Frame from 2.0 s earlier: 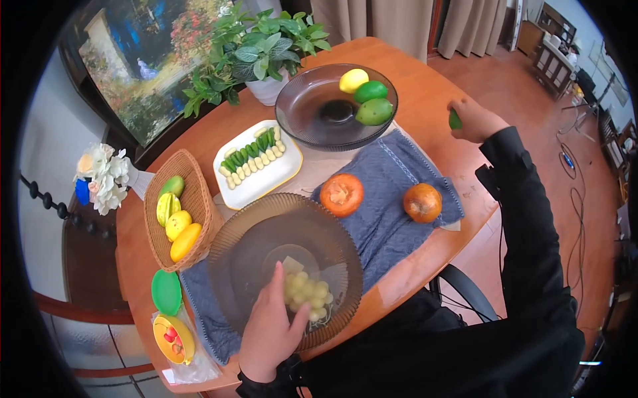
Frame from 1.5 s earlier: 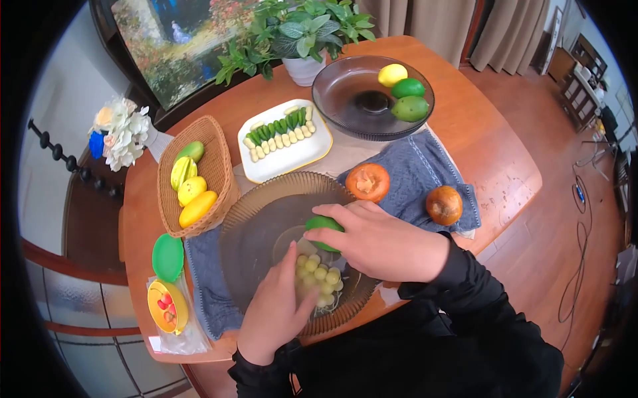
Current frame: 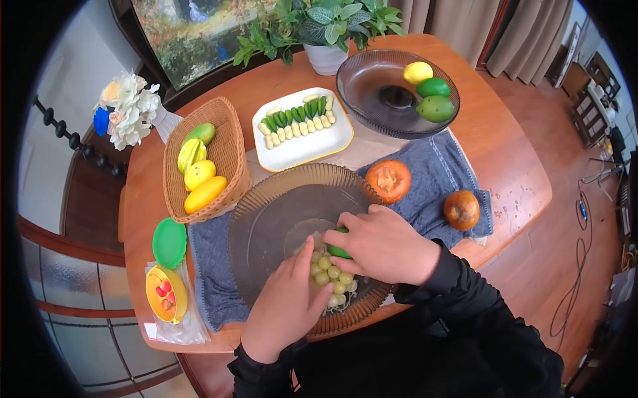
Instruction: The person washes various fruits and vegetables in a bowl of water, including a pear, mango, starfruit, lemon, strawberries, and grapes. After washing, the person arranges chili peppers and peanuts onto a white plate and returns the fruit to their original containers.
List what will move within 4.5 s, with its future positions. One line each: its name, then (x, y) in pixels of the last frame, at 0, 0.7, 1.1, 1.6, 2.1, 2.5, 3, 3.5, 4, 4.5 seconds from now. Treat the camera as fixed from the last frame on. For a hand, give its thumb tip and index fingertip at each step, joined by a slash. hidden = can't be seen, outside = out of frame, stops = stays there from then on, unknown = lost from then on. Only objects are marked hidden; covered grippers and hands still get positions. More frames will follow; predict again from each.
green lime: (341, 244) (328, 237) (329, 232) (324, 232) (328, 232) stops
right hand: (339, 262)/(336, 242) (337, 255)/(318, 228) (348, 240)/(317, 218) (334, 250)/(319, 221) (338, 251)/(322, 229) (337, 250)/(333, 223) (337, 248)/(335, 222) (337, 249)/(336, 224) (337, 248)/(330, 219) (337, 249)/(327, 221)

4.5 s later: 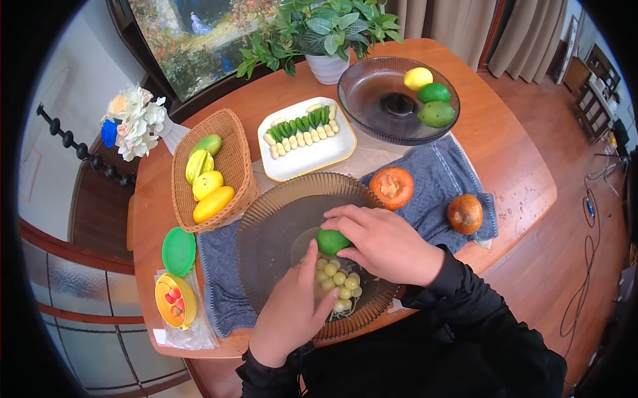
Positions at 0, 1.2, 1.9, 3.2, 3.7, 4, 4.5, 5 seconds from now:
green lime: (334, 240) (377, 87) (382, 70) (394, 71) stops
left hand: (336, 292)/(313, 247) (336, 294)/(323, 262) stops
right hand: (342, 256)/(331, 228) (397, 100)/(379, 73) (393, 65)/(378, 57) (397, 69)/(391, 62) (397, 62)/(395, 60) (410, 62)/(417, 63) (409, 85)/(415, 72) (405, 84)/(411, 69)

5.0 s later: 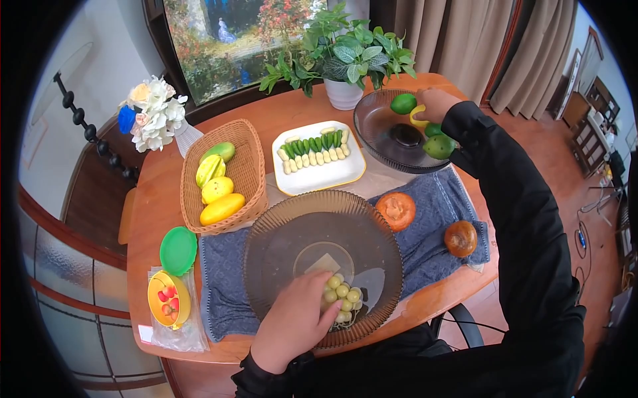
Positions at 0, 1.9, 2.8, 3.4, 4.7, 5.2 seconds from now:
round orange-red fruit: (395, 211) (395, 211) (395, 211) (387, 215) (338, 259) (344, 261)
right hand: (414, 117)/(420, 103) (422, 127)/(431, 113) (404, 214)/(387, 183) (402, 243)/(382, 195) (334, 272)/(335, 239) (342, 259)/(332, 242)

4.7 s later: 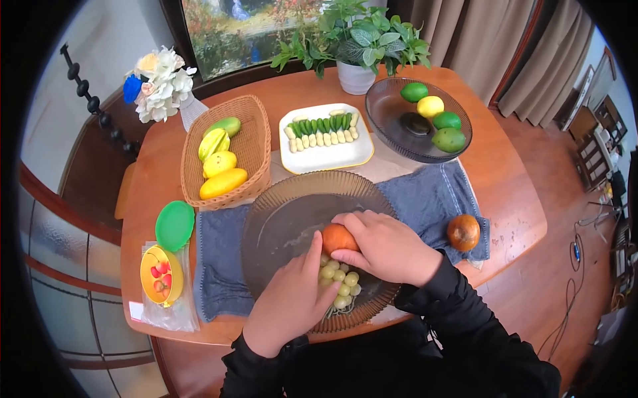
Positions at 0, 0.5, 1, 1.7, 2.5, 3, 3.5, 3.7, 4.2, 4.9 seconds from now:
round orange-red fruit: (341, 241) (347, 244) (349, 247) (350, 253) (349, 254) (350, 251) (351, 257) (351, 256) (354, 253) (350, 251)
left hand: (337, 286)/(316, 236) (337, 287)/(326, 243) (337, 286)/(327, 248) stops
right hand: (336, 255)/(339, 221) (346, 241)/(335, 224) (342, 257)/(339, 233) (352, 259)/(335, 238) (353, 256)/(335, 234) (344, 266)/(335, 235) (340, 254)/(338, 243) (340, 253)/(341, 245) (343, 261)/(342, 243) (338, 257)/(339, 242)

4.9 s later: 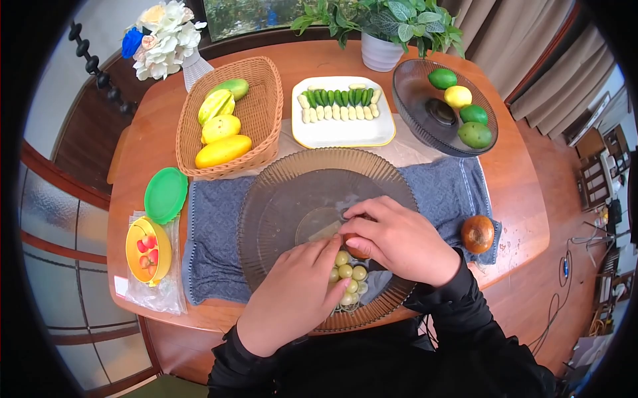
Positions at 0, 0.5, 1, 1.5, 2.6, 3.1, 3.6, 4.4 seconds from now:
round orange-red fruit: (362, 241) (361, 225) (355, 221) (358, 219) (360, 228) (362, 232) stops
right hand: (351, 248)/(353, 231) (358, 248)/(349, 218) (353, 240)/(341, 199) (361, 236)/(344, 211) (354, 247)/(351, 194) (362, 252)/(345, 231) (358, 254)/(356, 242) (351, 251)/(349, 224)

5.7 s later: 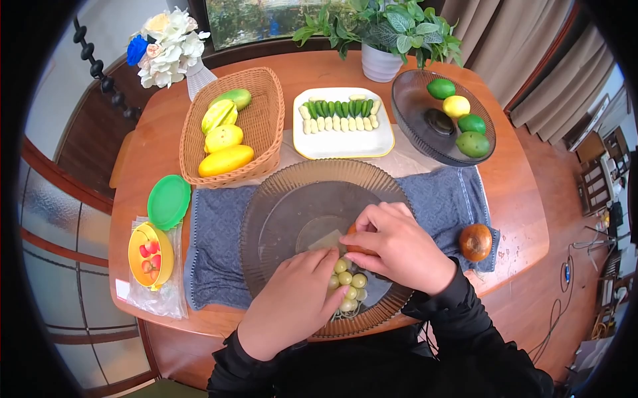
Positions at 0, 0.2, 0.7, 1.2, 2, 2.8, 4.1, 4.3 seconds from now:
round orange-red fruit: (365, 241) (363, 243) (365, 244) (360, 247) (361, 237) (365, 241) (371, 225) (371, 227)
right hand: (355, 258)/(350, 243) (355, 263)/(347, 245) (354, 261)/(346, 239) (360, 266)/(353, 240) (352, 254)/(344, 229) (357, 261)/(348, 236) (354, 252)/(354, 220) (356, 249)/(356, 225)

